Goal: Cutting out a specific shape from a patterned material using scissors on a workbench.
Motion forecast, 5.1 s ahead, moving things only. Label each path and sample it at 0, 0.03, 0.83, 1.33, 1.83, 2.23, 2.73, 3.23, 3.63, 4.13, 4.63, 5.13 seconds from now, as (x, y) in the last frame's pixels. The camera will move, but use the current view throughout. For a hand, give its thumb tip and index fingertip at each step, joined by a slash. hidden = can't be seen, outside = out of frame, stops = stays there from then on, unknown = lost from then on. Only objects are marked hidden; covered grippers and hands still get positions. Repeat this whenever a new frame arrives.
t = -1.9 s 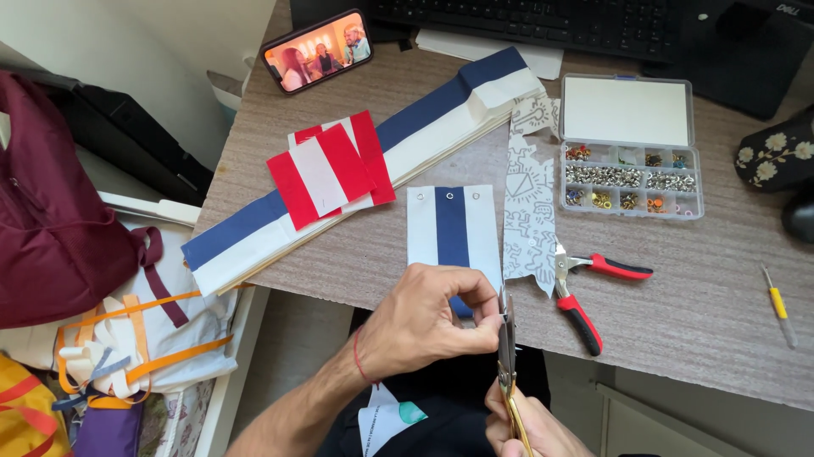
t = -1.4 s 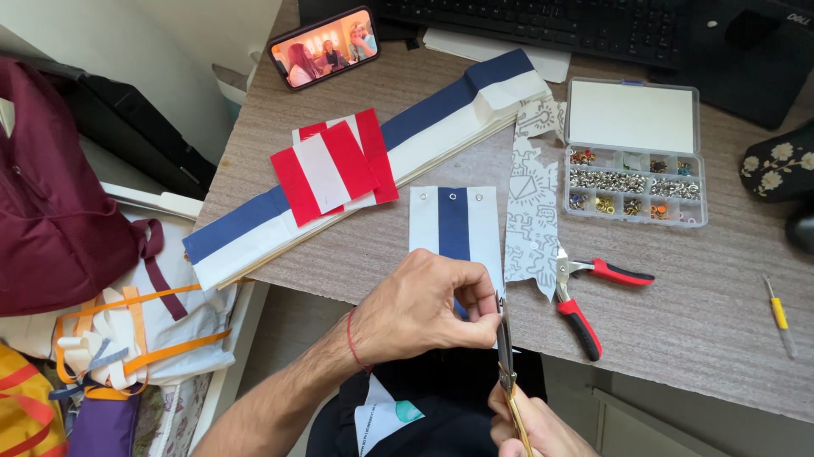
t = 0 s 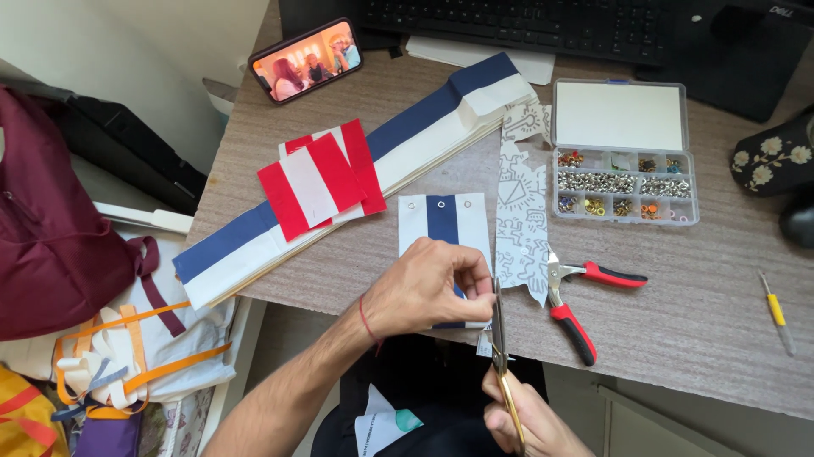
gold-handled scissors: (500, 359) (499, 356) (613, 355) (684, 354) (722, 303) (708, 290) (718, 285) (716, 285) stops
small cut-out dancing figure: (491, 292) (492, 289) (469, 269) (469, 269) (468, 269) (442, 268) (417, 262) (404, 257) (412, 260) (405, 268) stops
left hand: (482, 308)/(479, 307) (481, 304)/(479, 302) (443, 212)/(436, 216) (510, 196)/(506, 201) (479, 285)/(472, 271) (443, 261)/(452, 259) (429, 273)/(409, 282) (416, 308)/(398, 252) (416, 308)/(409, 268) (402, 309)/(395, 272) (402, 306)/(400, 278) (400, 303)/(402, 282)

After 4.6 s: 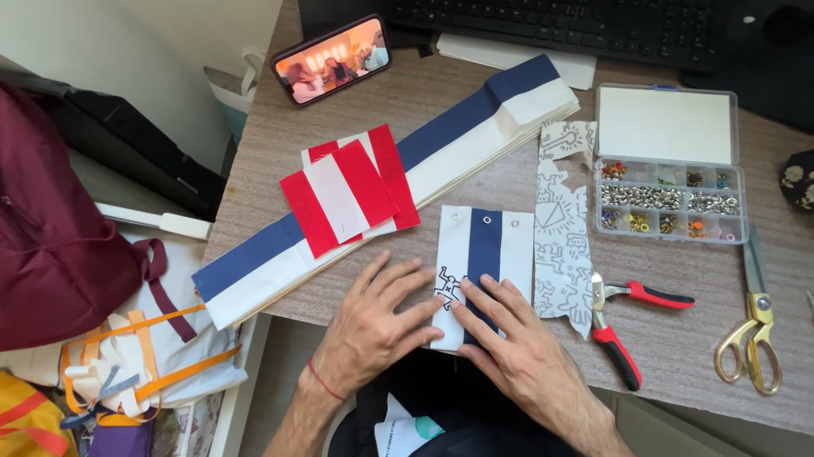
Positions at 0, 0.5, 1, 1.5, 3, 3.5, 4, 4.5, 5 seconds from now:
black-and-white patterned fabric strip: (562, 227) (562, 227) (562, 227) (562, 227) (562, 227) (568, 224) (597, 217) (585, 285) (547, 284)
left hand: (446, 331)/(442, 300) (444, 329)/(445, 306) (443, 327)/(436, 307) (456, 329)/(441, 307) (558, 367)/(531, 348) (566, 299)/(585, 281) (573, 284)/(594, 263) (536, 291)/(545, 272) (502, 273)/(477, 188)
right hand: (459, 349)/(450, 306) (460, 350)/(452, 305) (460, 350)/(453, 307) (460, 350)/(454, 305) (679, 376)/(663, 348) unknown

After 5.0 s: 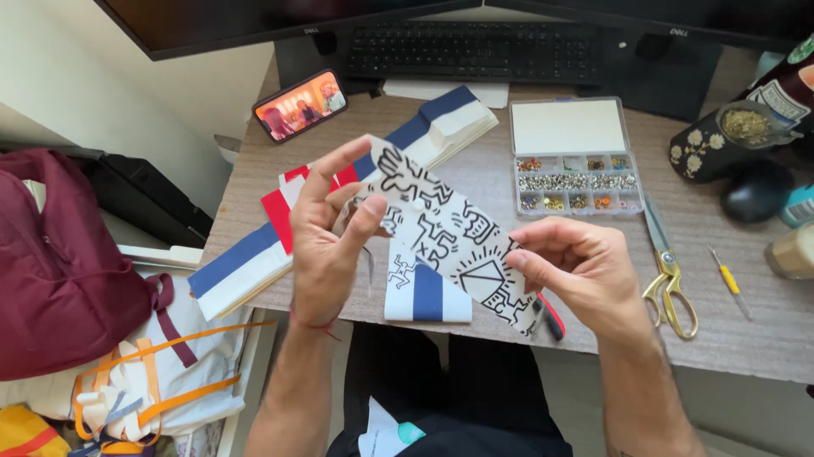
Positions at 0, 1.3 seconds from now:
black-and-white patterned fabric strip: (452, 237) (326, 340)
left hand: (380, 202)/(365, 152) (374, 396)/(355, 341)
right hand: (511, 260)/(508, 241) (536, 324)/(538, 321)

